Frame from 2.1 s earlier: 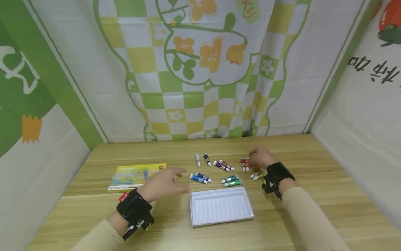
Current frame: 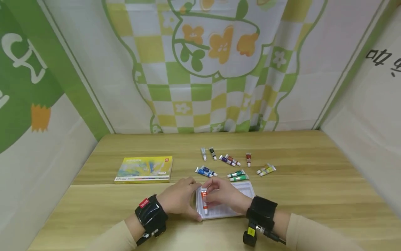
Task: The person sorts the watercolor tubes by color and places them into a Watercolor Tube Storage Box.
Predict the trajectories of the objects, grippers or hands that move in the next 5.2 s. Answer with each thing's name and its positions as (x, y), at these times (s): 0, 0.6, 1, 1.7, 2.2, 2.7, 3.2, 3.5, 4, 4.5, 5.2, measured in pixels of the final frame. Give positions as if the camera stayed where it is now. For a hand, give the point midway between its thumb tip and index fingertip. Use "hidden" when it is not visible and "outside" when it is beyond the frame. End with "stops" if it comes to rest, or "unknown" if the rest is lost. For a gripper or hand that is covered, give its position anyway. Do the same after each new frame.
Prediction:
crimson paint tube: (249, 160) (249, 160) (249, 160) (249, 160) (249, 160) (249, 160) (249, 160) (248, 160) (247, 159) (247, 158) (230, 170)
right hand: (199, 191) (195, 196) (195, 201) (195, 204) (199, 205) (208, 187) (238, 151) (241, 150) (239, 155) (237, 154) (223, 162)

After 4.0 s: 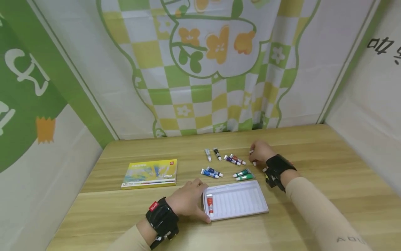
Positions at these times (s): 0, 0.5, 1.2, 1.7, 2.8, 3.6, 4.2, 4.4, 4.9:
crimson paint tube: (253, 158) (252, 156) (237, 170) (222, 192) (214, 202) stops
right hand: (244, 154) (243, 153) (229, 162) (215, 182) (208, 194) (207, 202) stops

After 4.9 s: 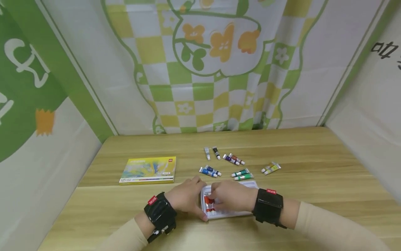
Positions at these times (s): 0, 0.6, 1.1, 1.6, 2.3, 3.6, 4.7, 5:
reddish-brown paint tube: (237, 159) (237, 159) (237, 159) (237, 159) (238, 157) (228, 177) (218, 200) (217, 201)
right hand: (206, 202) (216, 194) (230, 161) (233, 155) (231, 157) (220, 172) (209, 194) (209, 197)

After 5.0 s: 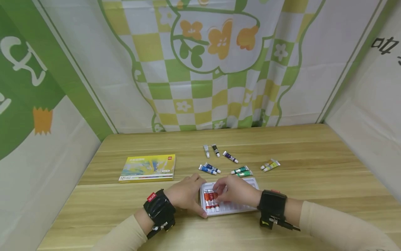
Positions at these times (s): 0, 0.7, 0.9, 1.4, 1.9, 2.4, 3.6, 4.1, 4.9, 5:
purple paint tube: (231, 157) (231, 157) (231, 157) (231, 157) (231, 157) (231, 157) (232, 156) (231, 162) (222, 195) (222, 197)
right hand: (208, 194) (208, 197) (208, 197) (210, 199) (219, 188) (226, 156) (224, 155) (221, 157) (213, 187) (213, 189)

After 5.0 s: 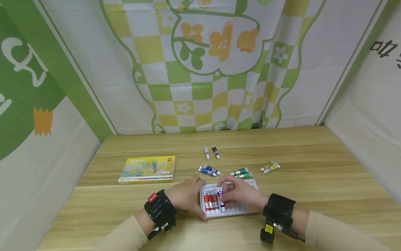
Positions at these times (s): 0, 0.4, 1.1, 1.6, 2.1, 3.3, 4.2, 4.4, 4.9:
right hand: (213, 191) (212, 193) (211, 195) (213, 197) (213, 200) (215, 199) (207, 169) (205, 165) (204, 165)

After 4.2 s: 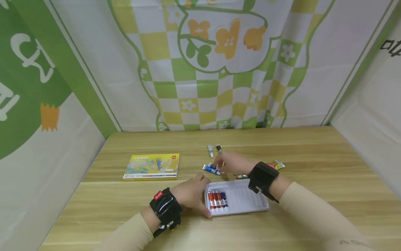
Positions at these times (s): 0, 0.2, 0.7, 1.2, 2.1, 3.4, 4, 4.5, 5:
dark blue paint tube: (215, 167) (215, 167) (215, 167) (214, 165) (222, 166) (230, 197) stops
right hand: (211, 168) (209, 163) (208, 164) (208, 163) (213, 164) (221, 187) (223, 195) (223, 198) (222, 198)

